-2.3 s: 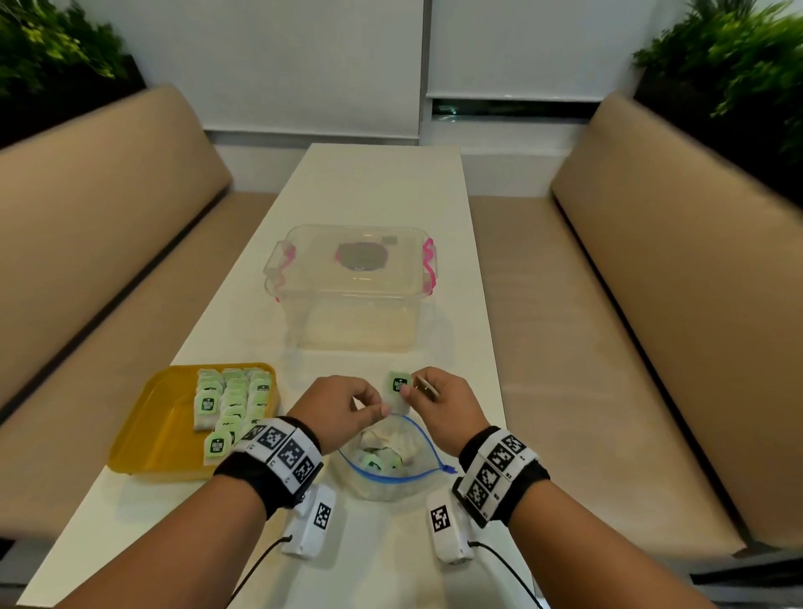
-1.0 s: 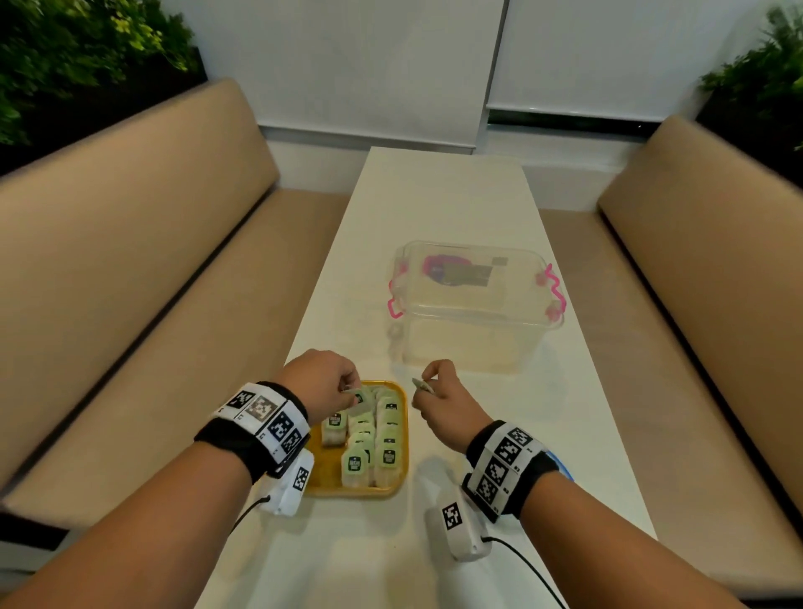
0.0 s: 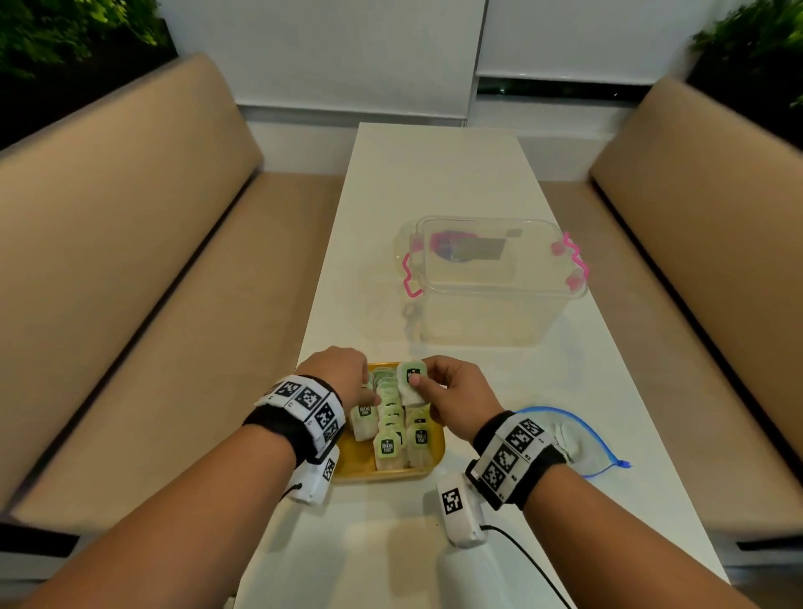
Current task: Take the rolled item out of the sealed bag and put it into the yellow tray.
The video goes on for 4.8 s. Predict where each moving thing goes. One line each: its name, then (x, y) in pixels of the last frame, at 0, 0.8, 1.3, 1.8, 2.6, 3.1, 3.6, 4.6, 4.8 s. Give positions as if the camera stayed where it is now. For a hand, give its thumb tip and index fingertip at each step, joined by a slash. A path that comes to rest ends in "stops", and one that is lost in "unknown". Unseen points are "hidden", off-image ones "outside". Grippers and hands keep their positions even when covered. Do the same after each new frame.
rolled tea bag with green tag: (412, 382) (365, 424) (366, 430) (368, 425) (378, 425) (385, 425) stops
rolled tea bag with green tag: hidden hidden hidden hidden hidden hidden hidden (580, 441) (581, 415)
left hand: (380, 401)/(365, 383) (364, 431)/(345, 424) (363, 440)/(344, 419) (368, 446)/(352, 430) (538, 396)/(530, 398) (573, 453)/(544, 421) (563, 407)/(562, 410) (565, 424)/(568, 426) (564, 398)/(576, 397)
right hand: (413, 376)/(411, 382) (424, 386)/(433, 363) (431, 399)/(430, 373) (432, 399)/(429, 375) (558, 398)/(544, 399) (579, 459)/(563, 414) (581, 448)/(570, 406) (597, 401)/(603, 417) (602, 405)/(581, 402)

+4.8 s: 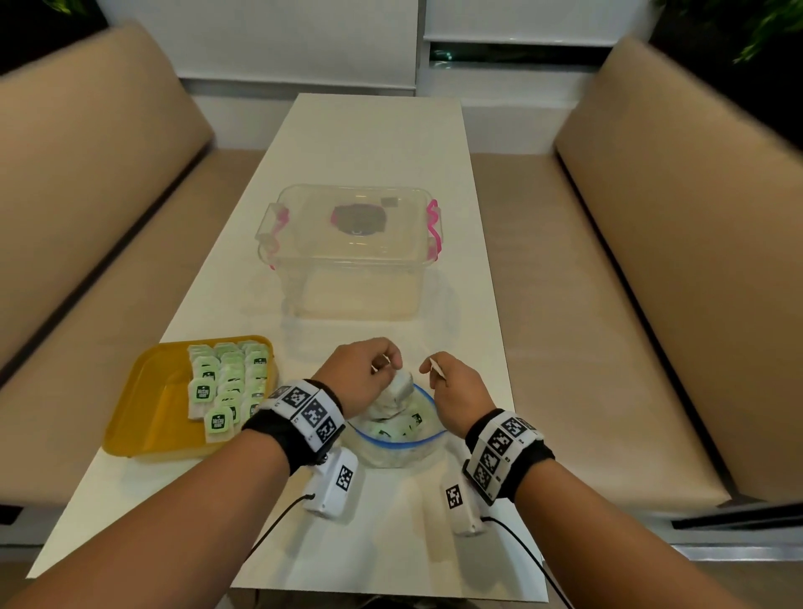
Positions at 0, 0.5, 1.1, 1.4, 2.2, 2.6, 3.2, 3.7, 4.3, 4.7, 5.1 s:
rolled tea bag with green tag: (394, 387) (330, 348) (231, 324) (178, 379) (165, 403) hidden hidden hidden hidden hidden hidden
rolled tea bag with green tag: (437, 368) (368, 343) (270, 331) (255, 326) (208, 359) (201, 403) (212, 417) (206, 409) (198, 400) stops
left hand: (391, 370)/(400, 369) (326, 337)/(330, 338) (232, 322)/(232, 319) (178, 380)/(179, 370) (201, 378)/(194, 365) (195, 415)/(180, 407) (210, 442)/(187, 422) (225, 423)/(202, 399) (372, 384)/(377, 381) (394, 442)/(398, 395) (399, 408)/(401, 419)
right hand: (442, 378)/(422, 375) (347, 356)/(344, 349) (233, 340)/(238, 344) (243, 342)/(250, 335) (200, 362)/(209, 367) (256, 357)/(274, 339) (262, 363)/(273, 351) (258, 364)/(278, 346) (399, 387)/(397, 391) (414, 443)/(419, 386) (411, 430)/(413, 389)

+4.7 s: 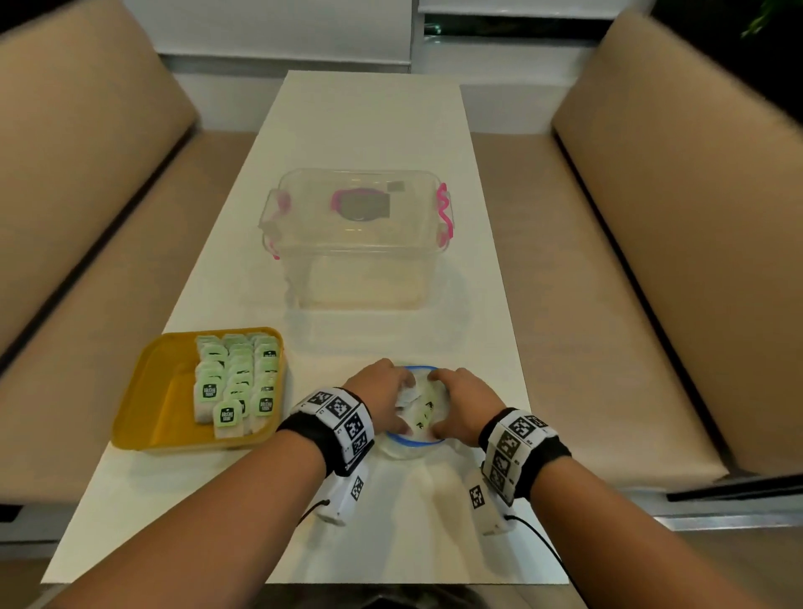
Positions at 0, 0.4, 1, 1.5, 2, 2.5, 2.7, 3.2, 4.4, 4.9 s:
clear zip bag with blue seal: (417, 412) (423, 410) (427, 393) stops
rolled tea bag with green tag: hidden hidden (435, 377) (389, 352) (246, 328) (174, 412) (186, 411) (170, 410) hidden hidden
rolled tea bag with green tag: hidden hidden hidden (427, 336) (323, 322) (253, 342) (241, 349) (206, 350) (209, 419) (208, 416)
left hand: (410, 433)/(411, 386) (415, 399)/(417, 410) (425, 361)/(425, 364) (384, 341)/(385, 339) (251, 321)/(250, 318) (184, 402)/(193, 397) (196, 397)/(205, 395) (203, 342)/(203, 341) (200, 434)/(196, 399) (212, 401)/(190, 382)
right hand: (430, 433)/(432, 375) (428, 420)/(426, 379) (431, 374)/(436, 374) (403, 351)/(407, 334) (318, 330)/(318, 320) (250, 340)/(251, 341) (238, 344)/(240, 347) (196, 345)/(213, 357) (272, 370)/(284, 346) (287, 353)/(300, 339)

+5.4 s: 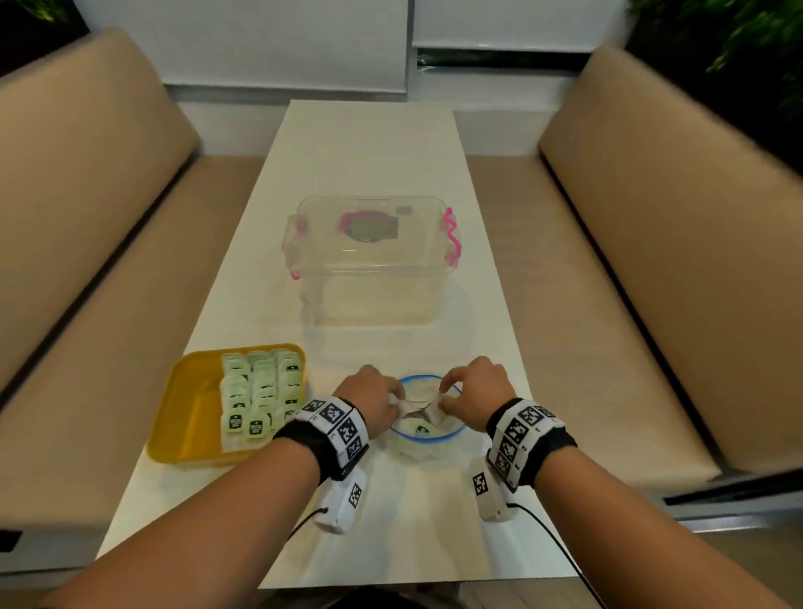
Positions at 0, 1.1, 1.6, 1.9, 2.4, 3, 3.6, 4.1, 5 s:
rolled tea bag with green tag: hidden (431, 395) (424, 380) (419, 373) (363, 359) (275, 338) (222, 439) (220, 437) hidden
rolled tea bag with green tag: hidden hidden hidden hidden (387, 367) (305, 339) (274, 358) (256, 366) (279, 423)
left hand: (401, 408)/(402, 396) (435, 405)/(431, 383) (421, 365)/(426, 365) (413, 361)/(421, 362) (356, 341)/(363, 342) (270, 326)/(272, 326) (219, 423)/(229, 430) (238, 410)/(238, 401) (286, 416)/(291, 405)
right hand: (438, 403)/(442, 392) (449, 434)/(440, 377) (434, 392)/(435, 368) (415, 372)/(427, 378) (366, 385)/(381, 372) (274, 349)/(279, 348) (267, 359)/(271, 359) (260, 368)/(252, 375) (299, 385)/(303, 360)

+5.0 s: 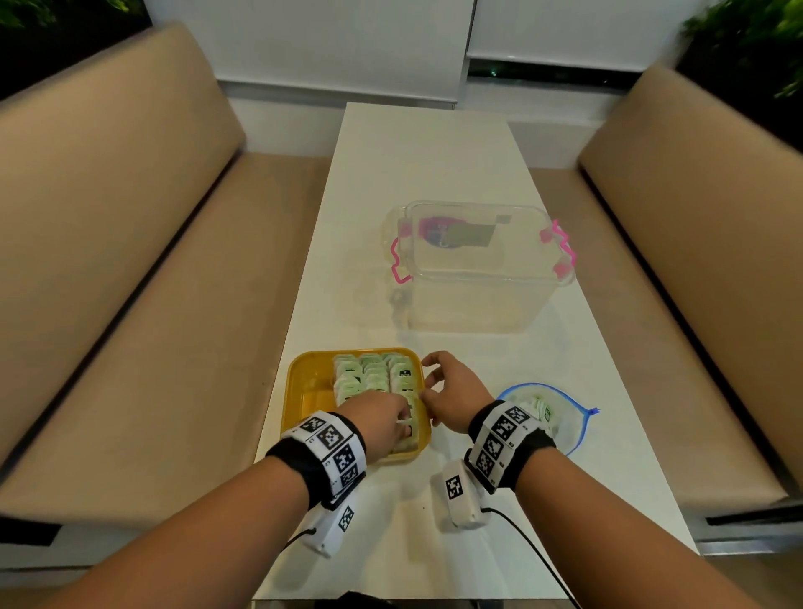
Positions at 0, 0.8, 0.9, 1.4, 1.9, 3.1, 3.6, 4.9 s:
rolled tea bag with green tag: hidden hidden hidden hidden hidden (540, 389) (519, 369) (323, 373)
rolled tea bag with green tag: hidden hidden hidden hidden hidden (582, 382) (570, 364) (403, 338)
left hand: (410, 423)/(406, 411) (510, 384)/(509, 383) (536, 400)/(538, 398) (543, 447)/(526, 399) (544, 406)/(540, 411) (544, 396)/(539, 402) (521, 371)/(515, 372) (319, 363)/(319, 365)
right hand: (421, 391)/(420, 366) (544, 389)/(537, 383) (558, 401)/(555, 393) (565, 446)/(555, 402) (560, 429)/(551, 395) (566, 373)/(578, 379) (534, 368)/(531, 360) (391, 333)/(401, 346)

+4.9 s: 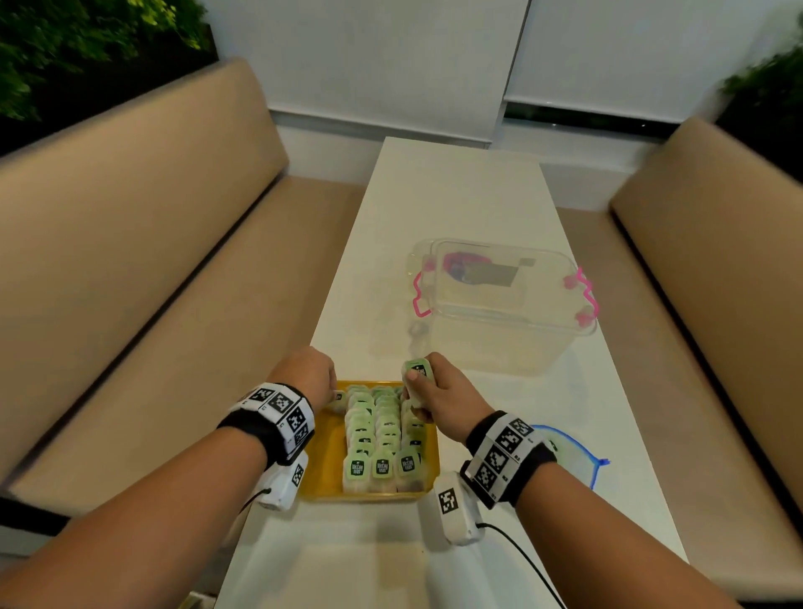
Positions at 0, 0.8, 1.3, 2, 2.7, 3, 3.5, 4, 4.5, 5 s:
rolled tea bag with green tag: (418, 374) (372, 384) (362, 391) (328, 407) (327, 412) (327, 412) hidden hidden hidden hidden
rolled tea bag with green tag: hidden (414, 371) (388, 393) (397, 395) (375, 389) (343, 387) (332, 409) (337, 409) stops
left hand: (333, 389)/(333, 391) (365, 377)/(359, 377) (357, 380)/(355, 379) (323, 402)/(317, 399) (372, 375)/(370, 373) (333, 381)/(336, 382) (323, 395)/(332, 399) (403, 381)/(394, 374) (538, 457)/(538, 445) (530, 470)/(518, 414)
right hand: (406, 368)/(415, 381) (410, 363)/(400, 368) (361, 399)/(361, 397) (386, 391)/(386, 400) (371, 395)/(372, 407) (411, 389)/(418, 377) (426, 415)/(430, 399) (485, 403)/(478, 394) (570, 459)/(560, 449) (568, 484)/(567, 430)

